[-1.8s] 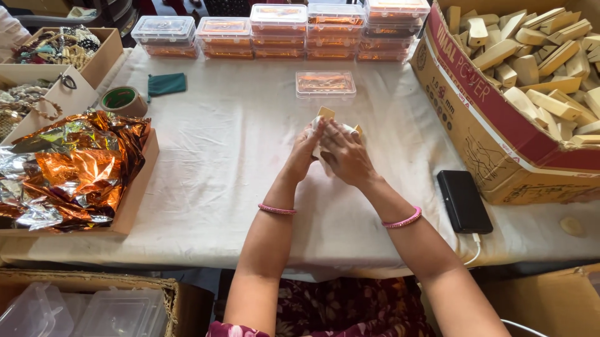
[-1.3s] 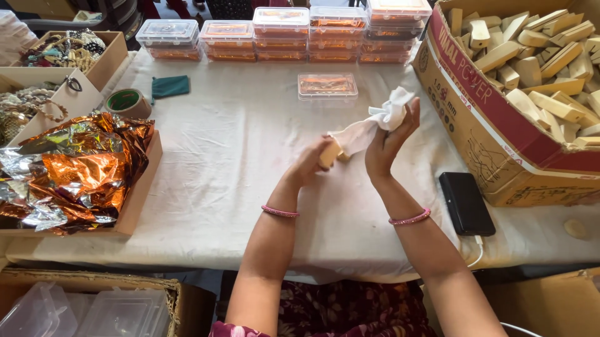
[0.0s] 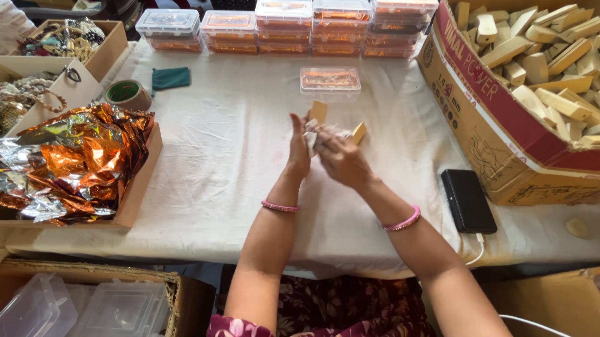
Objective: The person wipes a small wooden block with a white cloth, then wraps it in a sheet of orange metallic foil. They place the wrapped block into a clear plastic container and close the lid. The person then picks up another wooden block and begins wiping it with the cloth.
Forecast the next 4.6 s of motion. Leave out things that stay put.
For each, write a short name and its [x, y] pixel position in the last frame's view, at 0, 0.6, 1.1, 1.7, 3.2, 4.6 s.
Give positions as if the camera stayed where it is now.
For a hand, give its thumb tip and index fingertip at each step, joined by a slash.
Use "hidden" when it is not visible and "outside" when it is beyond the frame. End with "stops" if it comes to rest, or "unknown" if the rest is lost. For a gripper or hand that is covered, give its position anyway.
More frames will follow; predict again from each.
white cloth: [323, 137] [337, 117] [346, 116] [334, 122] [337, 128] [328, 119]
small wooden block: [317, 116] [322, 136] [326, 139] [326, 135] [328, 130] [317, 147]
left hand: [290, 115]/[313, 109] [304, 116]/[327, 116] [312, 116]/[335, 118] [325, 123]/[325, 103] [338, 132]/[332, 119] [315, 118]/[327, 114]
right hand: [319, 155]/[314, 148] [341, 137]/[329, 119] [348, 129]/[346, 110] [339, 138]/[339, 124] [349, 129]/[341, 113] [320, 145]/[321, 119]

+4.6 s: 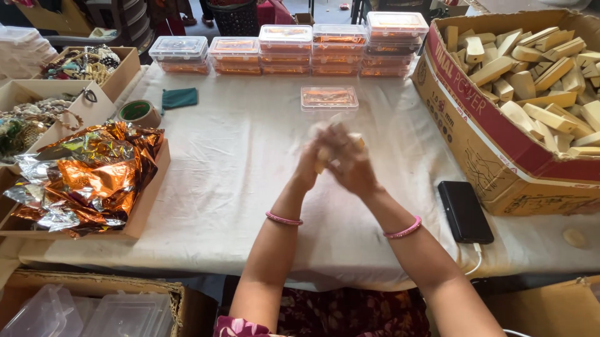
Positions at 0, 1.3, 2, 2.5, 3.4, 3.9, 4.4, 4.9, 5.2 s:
white cloth: [330, 136] [366, 128] [319, 139] [329, 136] [354, 147] [366, 128] [322, 145] [341, 143] [318, 159]
small wooden block: [321, 163] [335, 167] [310, 133] [319, 160] [314, 143] [319, 146] stops
small wooden block: [360, 143] [360, 143] [360, 143] [360, 143] [343, 153] [342, 146] [315, 130] [327, 148] [305, 131]
left hand: [318, 135]/[330, 131] [341, 150]/[347, 156] [281, 130]/[317, 122] [294, 127]/[326, 119] [322, 141]/[300, 128] [338, 161]/[340, 142] [305, 128]/[313, 124] [325, 136]/[329, 123] [296, 131]/[301, 117]
right hand: [323, 160]/[324, 136] [382, 127]/[387, 113] [315, 167]/[305, 155] [322, 162]/[320, 154] [346, 155]/[354, 141] [361, 136]/[367, 127] [324, 160]/[329, 143] [334, 158]/[324, 150] [321, 171]/[313, 163]

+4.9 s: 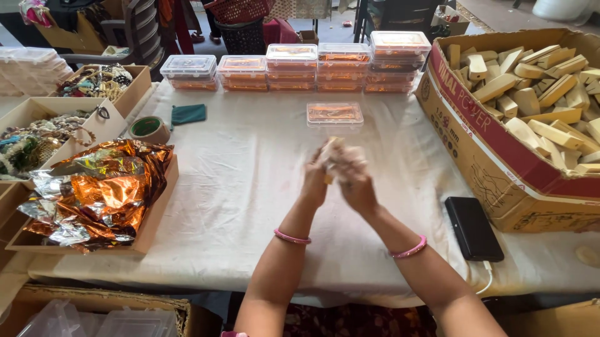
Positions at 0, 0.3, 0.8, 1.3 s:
white cloth: [343, 159] [320, 175] [359, 147] [334, 158]
small wooden block: [329, 164] [308, 147] [309, 147] [322, 150]
left hand: [327, 152]/[331, 139] [299, 147]/[303, 134] [305, 149]/[305, 133] [329, 159]/[322, 140]
right hand: [336, 174]/[326, 166] [324, 186]/[316, 178] [368, 152]/[367, 141] [334, 174]/[333, 162]

